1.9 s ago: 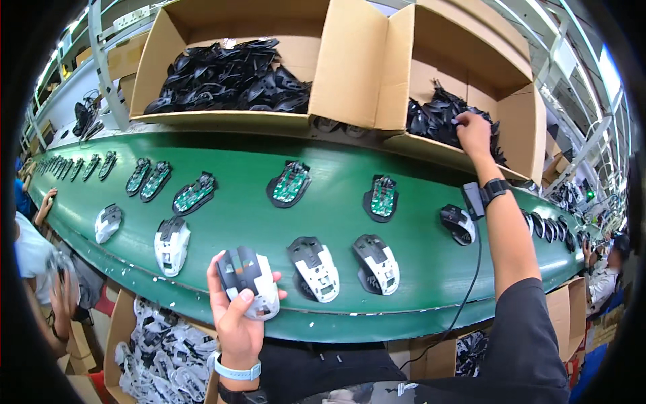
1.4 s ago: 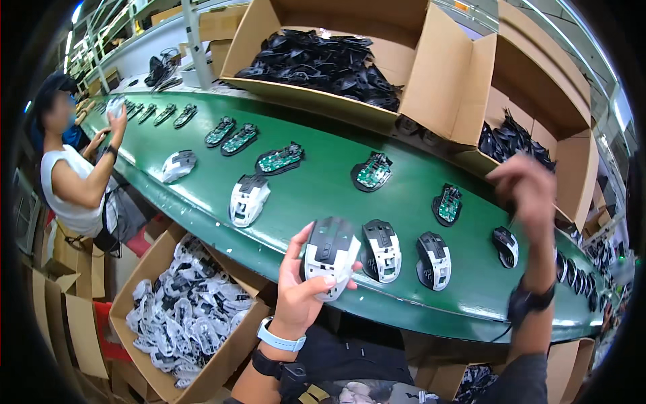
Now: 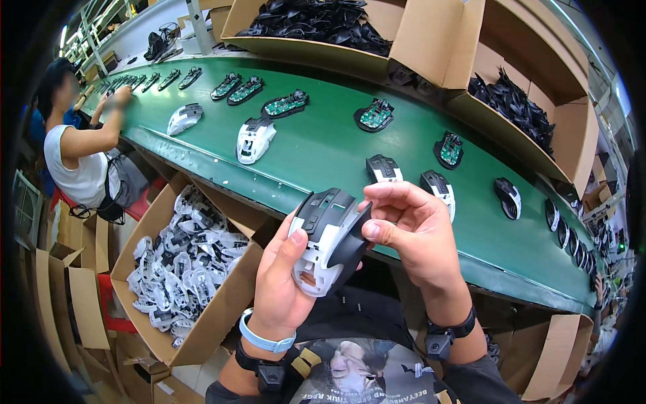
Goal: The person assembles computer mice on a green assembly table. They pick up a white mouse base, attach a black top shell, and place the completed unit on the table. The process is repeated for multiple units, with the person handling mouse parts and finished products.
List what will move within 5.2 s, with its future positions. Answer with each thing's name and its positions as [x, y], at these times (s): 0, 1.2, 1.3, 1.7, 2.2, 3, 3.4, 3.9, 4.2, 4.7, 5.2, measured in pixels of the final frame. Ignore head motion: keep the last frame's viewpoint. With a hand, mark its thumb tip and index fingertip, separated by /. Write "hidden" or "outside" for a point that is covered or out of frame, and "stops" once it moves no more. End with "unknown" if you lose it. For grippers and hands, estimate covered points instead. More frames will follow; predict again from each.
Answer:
white and black mouse shell: [325, 240] [315, 267] [328, 269] [380, 266] [452, 202] [472, 150] [471, 156] [481, 174] [479, 173] [481, 178] [492, 181]
black plastic side panel: [350, 240] [299, 231] [311, 233] hidden hidden hidden hidden hidden hidden hidden hidden
left hand: [297, 228]/[323, 200] [260, 275]/[285, 247] [266, 281]/[287, 245] [326, 289]/[331, 240] [406, 259]/[416, 247] [349, 213]/[348, 209] [347, 212]/[345, 206] [342, 217]/[340, 210] [340, 200]/[336, 197] [338, 205]/[335, 203] [337, 210]/[333, 206]
right hand: [363, 232]/[364, 191] [304, 306]/[319, 229] [314, 305]/[329, 230] [350, 303]/[376, 227] [429, 212]/[438, 179] [468, 153]/[472, 142] [468, 165]/[472, 150] [477, 182]/[482, 165] [475, 177]/[480, 162] [475, 180]/[484, 165] [383, 87]/[399, 81]

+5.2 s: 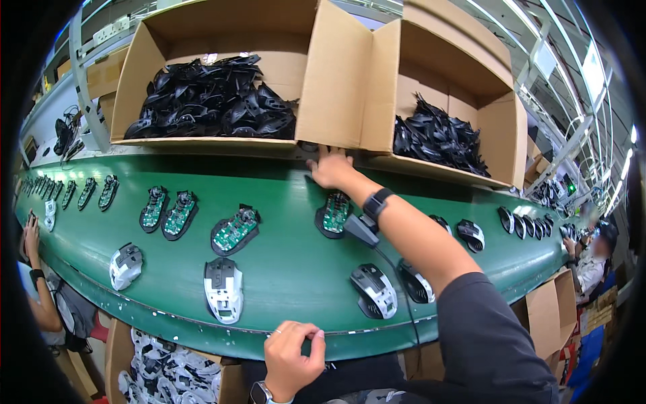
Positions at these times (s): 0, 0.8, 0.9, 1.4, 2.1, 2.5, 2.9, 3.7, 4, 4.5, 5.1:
white and black mouse shell: hidden [320, 165] [320, 165] [312, 235] [323, 144] [288, 241] [227, 318] [322, 381] outside [405, 392] [382, 386]
black plastic side panel: hidden hidden hidden hidden hidden hidden [401, 113] [358, 375] [381, 400] [393, 366] [357, 360]
left hand: [317, 334]/[314, 334] [310, 326]/[305, 325] [308, 324]/[303, 324] [315, 256]/[325, 188] [327, 163]/[330, 122] [287, 244]/[271, 190] [186, 316]/[197, 271] [290, 372]/[317, 321] [341, 394]/[369, 363] outside/[352, 397] outside/[322, 349]
right hand: [308, 161]/[322, 146] [318, 160]/[320, 153] [316, 164]/[316, 155] [429, 183]/[445, 142] [424, 168]/[423, 160] [399, 153]/[403, 149] [404, 107]/[400, 110] [363, 391]/[365, 358] outside/[387, 331] outside/[450, 360] outside/[398, 361]

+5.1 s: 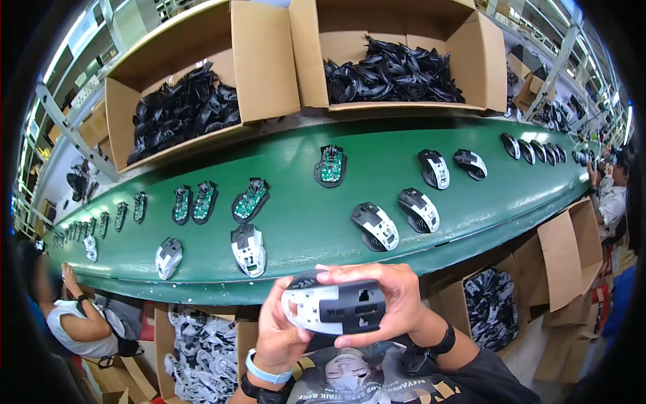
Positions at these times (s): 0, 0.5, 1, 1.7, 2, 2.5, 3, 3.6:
white and black mouse shell: [333, 305] [287, 283] [295, 135] [310, 117] hidden hidden hidden hidden
left hand: [309, 334]/[294, 277] [298, 314]/[261, 278] [262, 275]/[244, 264] [275, 267]/[241, 248] [274, 265]/[244, 247] [277, 262]/[246, 245] [266, 267]/[236, 249] [253, 275]/[225, 259]
right hand: [338, 343]/[331, 278] [295, 300]/[299, 232] [292, 119]/[293, 127] [308, 119]/[308, 116] [280, 135]/[293, 128] [284, 128]/[284, 125] [268, 133]/[270, 130] [324, 188]/[322, 182]

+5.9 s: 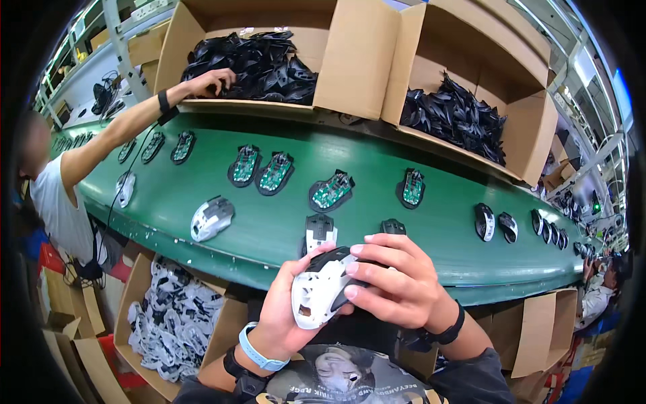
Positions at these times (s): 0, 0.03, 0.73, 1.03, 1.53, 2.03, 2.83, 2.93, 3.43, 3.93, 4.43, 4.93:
white and black mouse shell: [325, 288] [325, 293] [328, 324] [310, 291] [312, 304] [316, 278] [455, 230] [467, 224] [448, 203] stops
left hand: [298, 261]/[330, 247] [301, 266]/[332, 252] [304, 303]/[328, 283] [279, 324]/[286, 300] [273, 322]/[291, 288] [317, 310]/[308, 302] [321, 281]/[322, 277] [322, 281]/[322, 279] [323, 275]/[322, 275] [313, 278]/[311, 276] [307, 278]/[305, 274] [308, 274]/[306, 272]
right hand: [360, 300]/[351, 289] [356, 310]/[347, 300] [333, 381]/[310, 312] [305, 340]/[328, 286] [313, 347]/[340, 281] [345, 314]/[364, 253] [452, 229]/[450, 215] [464, 224]/[463, 208] [449, 198]/[452, 183] [442, 192]/[443, 180] stops

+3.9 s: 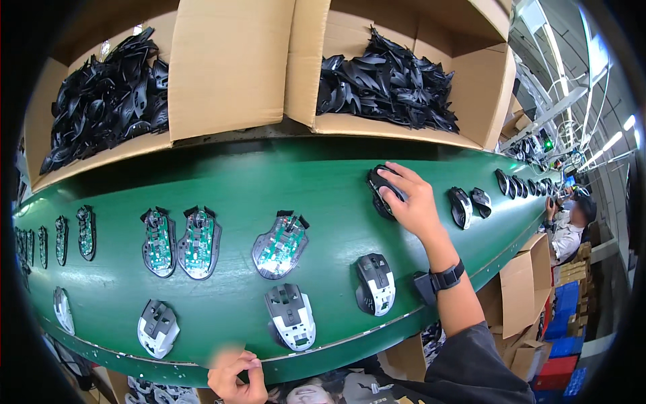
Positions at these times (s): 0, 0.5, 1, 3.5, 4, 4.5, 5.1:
white and black mouse shell: [388, 190] [390, 190] [384, 185] hidden [399, 169] [400, 180] [415, 191]
white and black mouse shell: [157, 328] [157, 328] [157, 328] [157, 328] [157, 328] [195, 329] [207, 321]
left hand: [254, 360]/[250, 365] [248, 363]/[243, 365] [247, 360]/[243, 364] [141, 398]/[151, 402] [146, 403]/[142, 403] [228, 332]/[224, 329] [213, 345]/[211, 345]

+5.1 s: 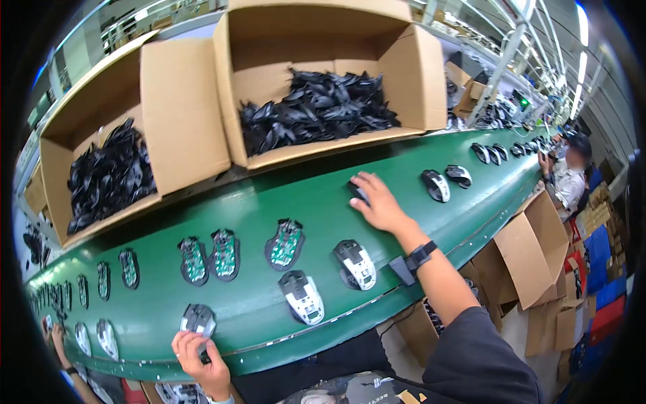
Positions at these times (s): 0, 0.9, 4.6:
white and black mouse shell: [302, 297] [243, 338] hidden
left hand: [206, 346]/[203, 344] [235, 351]/[224, 317] unknown
right hand: [354, 202]/[357, 177] [288, 126]/[288, 120] [348, 90]/[351, 60]

